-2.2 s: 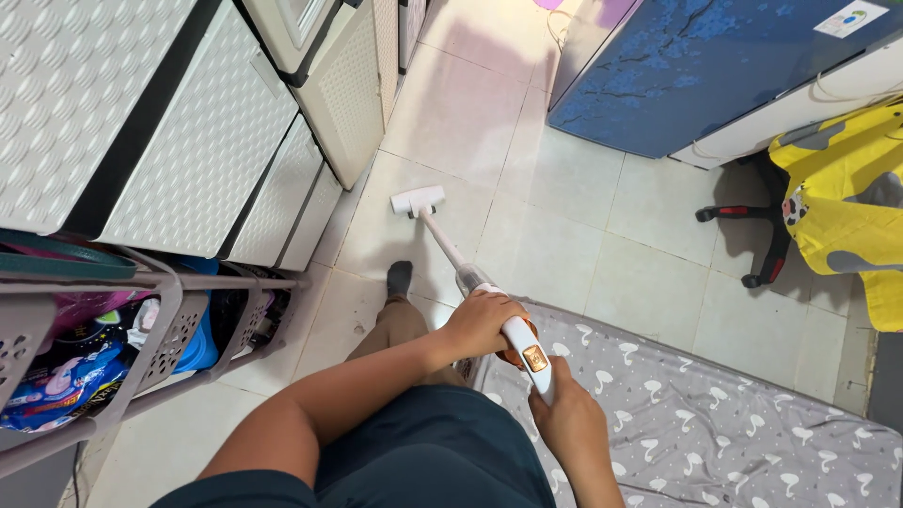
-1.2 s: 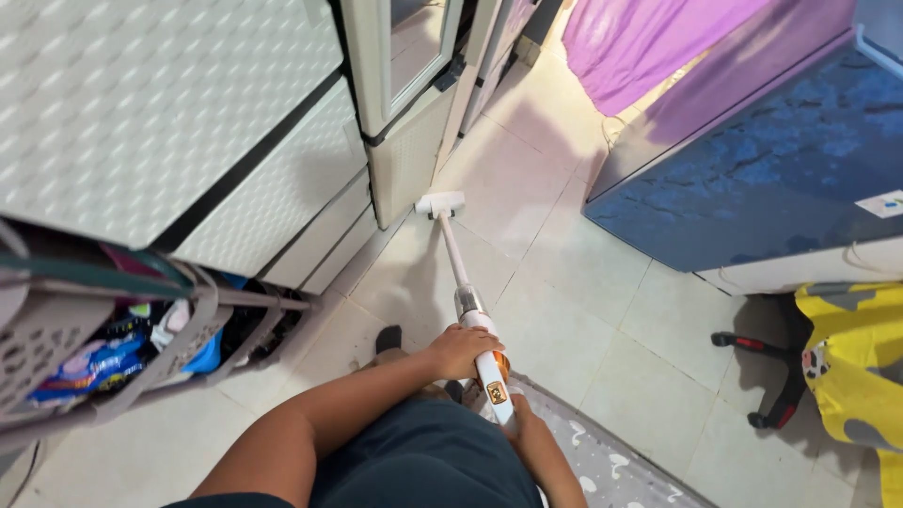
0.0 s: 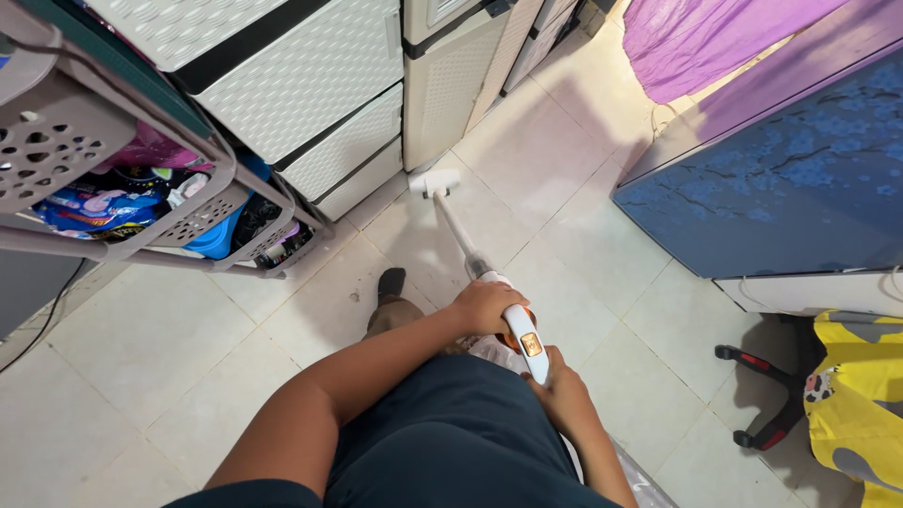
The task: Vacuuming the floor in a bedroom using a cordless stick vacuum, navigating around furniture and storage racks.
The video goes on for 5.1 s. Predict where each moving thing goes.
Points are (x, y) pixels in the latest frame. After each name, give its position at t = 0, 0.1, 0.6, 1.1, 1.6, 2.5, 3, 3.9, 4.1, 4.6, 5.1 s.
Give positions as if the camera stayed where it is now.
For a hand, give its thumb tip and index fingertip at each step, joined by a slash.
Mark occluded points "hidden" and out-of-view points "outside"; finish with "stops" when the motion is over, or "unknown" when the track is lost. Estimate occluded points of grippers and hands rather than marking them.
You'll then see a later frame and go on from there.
white cordless stick vacuum: (478, 267) (477, 267) (485, 306) (475, 287) (467, 282) (483, 310) (472, 290) (470, 294) (477, 306) (470, 292) (459, 281)
left hand: (513, 330)/(527, 305) (510, 330)/(524, 304) (536, 380)/(538, 366) (525, 363)/(525, 343) (510, 356)/(516, 321) (534, 385)/(538, 368) (517, 369)/(520, 347) (517, 374)/(510, 350) (526, 386)/(532, 355) (515, 371)/(520, 332) (498, 346)/(508, 313)
right hand: (525, 377)/(533, 362) (522, 377)/(529, 361) (561, 431)/(563, 407) (542, 403)/(543, 382) (520, 392)/(525, 376) (562, 429)/(567, 412) (535, 403)/(535, 382) (536, 411)/(537, 389) (552, 426)/(555, 407) (536, 408)/(539, 392) (511, 391)/(518, 371)

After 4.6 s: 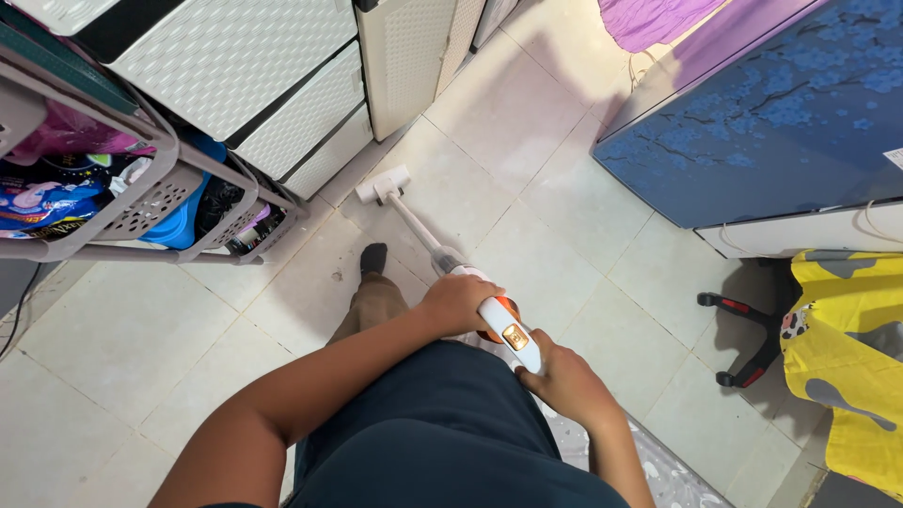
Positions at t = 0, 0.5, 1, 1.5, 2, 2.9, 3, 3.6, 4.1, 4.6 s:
white cordless stick vacuum: (447, 261) (435, 251) (450, 264) (462, 276) (444, 255) (444, 267) (452, 279) (444, 289) (386, 264) (349, 276)
left hand: (499, 338)/(502, 297) (481, 314)/(489, 280) (512, 336)/(503, 314) (524, 334)/(528, 312) (508, 327)/(497, 302) (505, 345)/(500, 319) (517, 356)/(509, 330) (515, 347)/(518, 325) (446, 326)/(452, 299) (404, 340)/(407, 324)
right hand: (520, 372)/(524, 357) (495, 358)/(501, 337) (533, 374)/(536, 346) (556, 379)/(560, 356) (522, 357)/(527, 344) (522, 375)/(528, 362) (536, 386)/(541, 368) (546, 388)/(549, 367) (456, 366)/(466, 357) (409, 386)/(418, 371)

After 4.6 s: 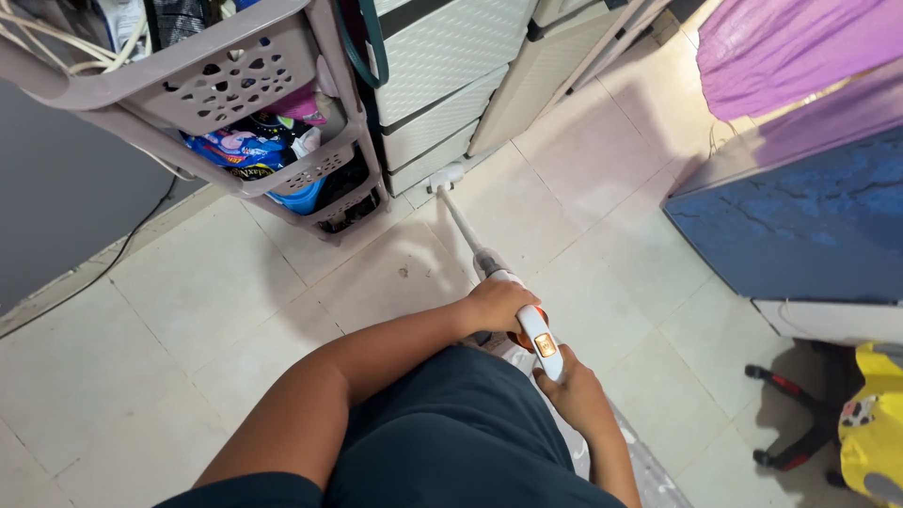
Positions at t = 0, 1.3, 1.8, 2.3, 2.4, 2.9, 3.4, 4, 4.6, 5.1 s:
white cordless stick vacuum: (487, 262) (462, 272) (467, 265) (486, 325) (487, 325) (486, 324) (479, 326) (464, 278) (467, 280) (488, 337)
left hand: (523, 332)/(526, 318) (491, 358)/(509, 329) (496, 346)/(515, 316) (528, 414)/(555, 386) (528, 415)/(556, 385) (524, 413)/(551, 384) (515, 415)/(544, 389) (485, 355)/(514, 328) (496, 363)/(517, 332) (527, 431)/(555, 395)
right hand: (539, 371)/(542, 361) (497, 394)/(506, 386) (504, 384)/(513, 374) (550, 480)/(564, 448) (551, 476)/(561, 451) (541, 468)/(558, 447) (529, 472)/(546, 451) (497, 400)/(509, 394) (507, 400)/(516, 396) (560, 496)/(563, 465)

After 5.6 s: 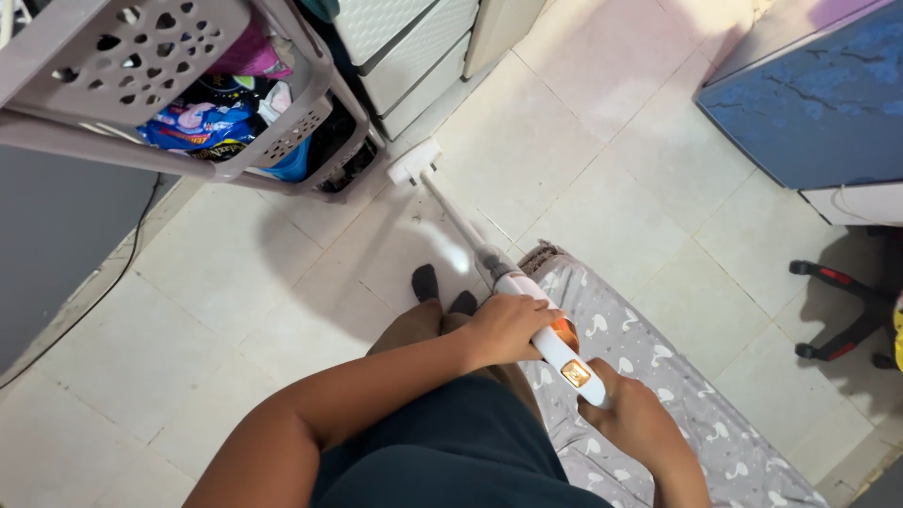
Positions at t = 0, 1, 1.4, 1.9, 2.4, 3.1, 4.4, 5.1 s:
white cordless stick vacuum: (497, 267) (540, 353) (491, 321) (482, 329) (494, 347) (430, 320) (388, 412) outside
left hand: (546, 354)/(562, 313) (611, 448)/(628, 392) (553, 390)/(562, 345) (557, 407)/(556, 349) (573, 429)/(577, 363) (504, 396)/(506, 331) outside/(446, 472) outside
right hand: (586, 407)/(585, 389) (661, 501)/(650, 459) (590, 441)/(593, 427) (585, 445)/(586, 429) (612, 472)/(608, 449) (528, 434)/(529, 416) outside outside

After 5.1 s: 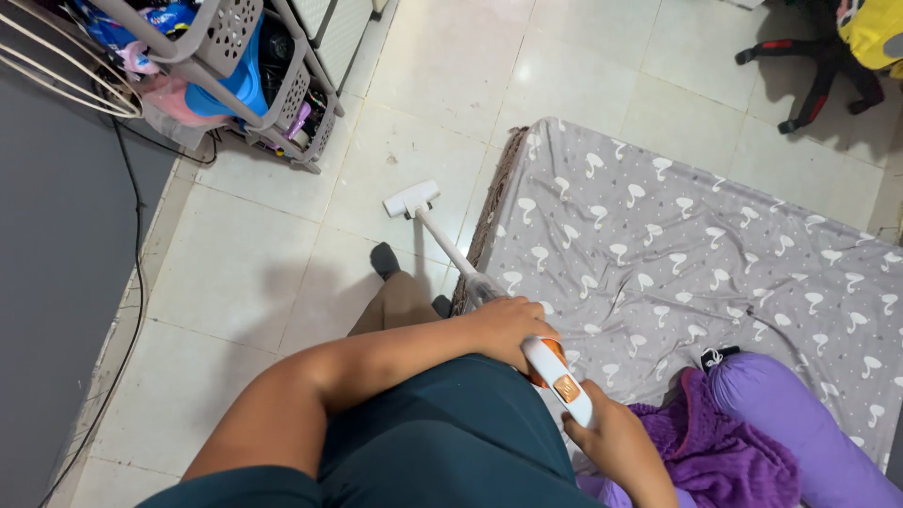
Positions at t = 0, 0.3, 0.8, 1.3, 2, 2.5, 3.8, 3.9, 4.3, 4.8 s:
white cordless stick vacuum: (483, 289) (468, 264) (467, 272) (472, 278) (435, 247) (441, 261) (411, 145) (425, 142) (426, 132) (437, 125)
left hand: (539, 387)/(560, 343) (511, 340)/(525, 300) (496, 331)/(508, 294) (500, 340)/(512, 317) (463, 311)/(471, 284) (477, 328)/(490, 295) (469, 203)/(474, 176) (499, 196)/(484, 181) (499, 176)/(490, 155) (516, 157)/(506, 131)
right hand: (565, 421)/(573, 404) (537, 376)/(542, 360) (529, 384)/(537, 368) (535, 396)/(542, 381) (486, 360)/(493, 342) (504, 372)/(509, 355) (500, 221)/(505, 219) (529, 207)/(530, 206) (538, 181)/(532, 179) (554, 161)/(549, 160)

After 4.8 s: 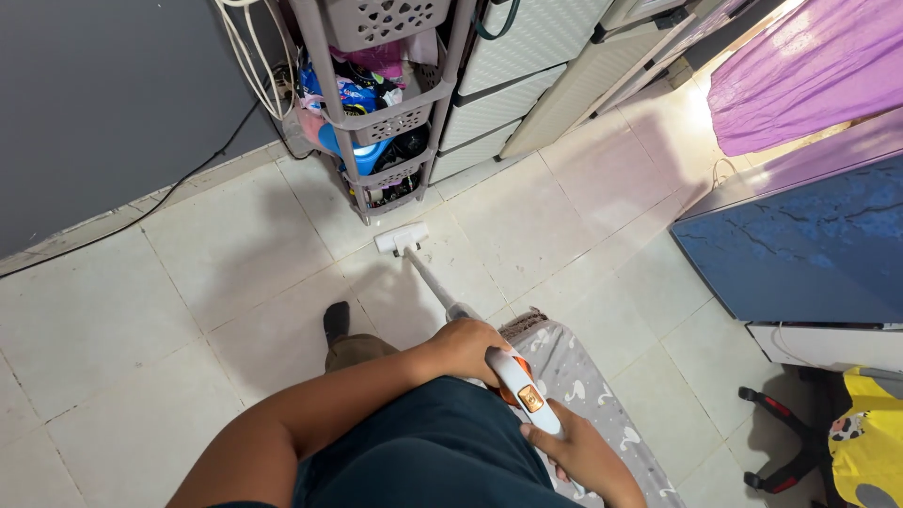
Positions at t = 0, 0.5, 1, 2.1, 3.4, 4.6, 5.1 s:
white cordless stick vacuum: (461, 313) (458, 307) (464, 318) (462, 319) (464, 309) (469, 305) (440, 271)
left hand: (500, 387)/(510, 353) (494, 381)/(505, 345) (504, 385)/(515, 347) (498, 386)/(512, 348) (488, 373)/(504, 348) (492, 371)/(515, 345) (448, 344)/(477, 325)
right hand: (523, 426)/(523, 413) (514, 417)/(515, 404) (525, 422)/(530, 407) (519, 423)/(532, 433) (512, 415)/(525, 422) (509, 411)/(526, 423) (455, 377)/(471, 397)

